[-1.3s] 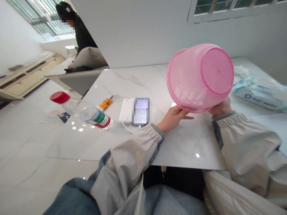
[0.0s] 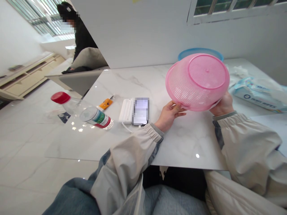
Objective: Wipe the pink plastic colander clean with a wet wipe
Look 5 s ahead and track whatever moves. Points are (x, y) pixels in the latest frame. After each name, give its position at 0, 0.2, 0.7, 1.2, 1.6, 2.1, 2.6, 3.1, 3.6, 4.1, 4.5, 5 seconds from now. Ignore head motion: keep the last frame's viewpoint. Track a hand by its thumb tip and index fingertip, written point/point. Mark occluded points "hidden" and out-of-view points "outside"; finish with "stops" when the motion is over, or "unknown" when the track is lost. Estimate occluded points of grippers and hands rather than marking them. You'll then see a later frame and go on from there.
left hand: (184, 103)/(182, 104) (187, 105)/(185, 105) (190, 108)/(187, 107) (191, 108)/(187, 108) (189, 107)/(186, 106) (189, 107)/(187, 107) (189, 106)/(187, 106) (189, 106)/(187, 106) (189, 106)/(187, 107) (189, 106)/(187, 107) (189, 107)/(186, 107) (185, 102)/(184, 105)
right hand: (219, 83)/(215, 75) (217, 85)/(214, 76) (214, 85)/(213, 74) (214, 85)/(212, 74) (217, 84)/(215, 75) (219, 84)/(214, 74) (217, 84)/(214, 74) (217, 84)/(215, 74) (217, 83)/(215, 73) (218, 84)/(213, 74) (219, 83)/(216, 74) (221, 82)/(224, 70)

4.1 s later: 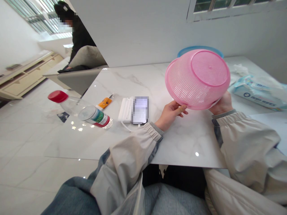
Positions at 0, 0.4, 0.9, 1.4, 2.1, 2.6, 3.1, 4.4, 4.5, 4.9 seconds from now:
left hand: (189, 105)/(186, 105) (189, 106)/(186, 106) (184, 101)/(183, 104) (175, 95)/(175, 101) (186, 102)/(185, 104) (180, 98)/(178, 100) (178, 97)/(175, 102) (193, 108)/(191, 109) stops
right hand: (218, 82)/(213, 73) (219, 81)/(215, 72) (221, 81)/(224, 69) (219, 81)/(219, 72) (218, 82)/(214, 74) unknown

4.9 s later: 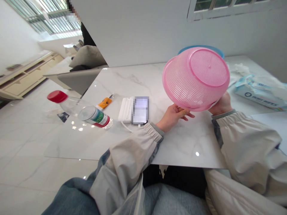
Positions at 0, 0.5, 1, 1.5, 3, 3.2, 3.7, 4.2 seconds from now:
left hand: (194, 108)/(190, 108) (194, 109)/(189, 109) (192, 108)/(187, 109) (193, 108)/(187, 109) (189, 105)/(186, 105) (189, 105)/(186, 105) (187, 104)/(186, 105) (185, 103)/(185, 104)
right hand: (215, 83)/(213, 72) (214, 82)/(211, 73) (215, 82)/(209, 74) (215, 83)/(210, 76) (208, 86)/(202, 81) (208, 85)/(202, 81) (209, 86)/(202, 79) (210, 86)/(202, 79)

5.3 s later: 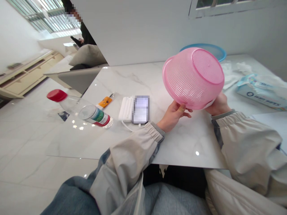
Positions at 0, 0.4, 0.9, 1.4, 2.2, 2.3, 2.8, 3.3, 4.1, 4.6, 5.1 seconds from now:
pink plastic colander: (194, 78) (191, 85) (187, 87) (186, 85) (185, 86) (186, 85) (190, 86) (190, 84) (195, 84) stops
white wet wipe: (209, 104) (209, 104) (207, 101) (202, 102) (202, 100) (205, 99) (210, 100) (210, 102) (216, 102) (215, 102) (214, 103)
left hand: (187, 102)/(186, 103) (174, 93)/(175, 98) (169, 93)/(170, 98) (172, 94)/(171, 99) (190, 102)/(185, 103) (187, 100)/(183, 102) (178, 96)/(175, 100) (189, 105)/(187, 105) (178, 95)/(181, 101) (184, 99)/(187, 105) (185, 101)/(191, 104)
right hand: (209, 84)/(202, 80) (213, 85)/(212, 83) (213, 82)/(212, 80) (209, 83)/(206, 79) (212, 84)/(202, 79) (214, 84)/(205, 79) (219, 83)/(211, 79) (218, 83)/(208, 78) (216, 84)/(212, 77) (214, 84)/(212, 76) (215, 83)/(214, 75)

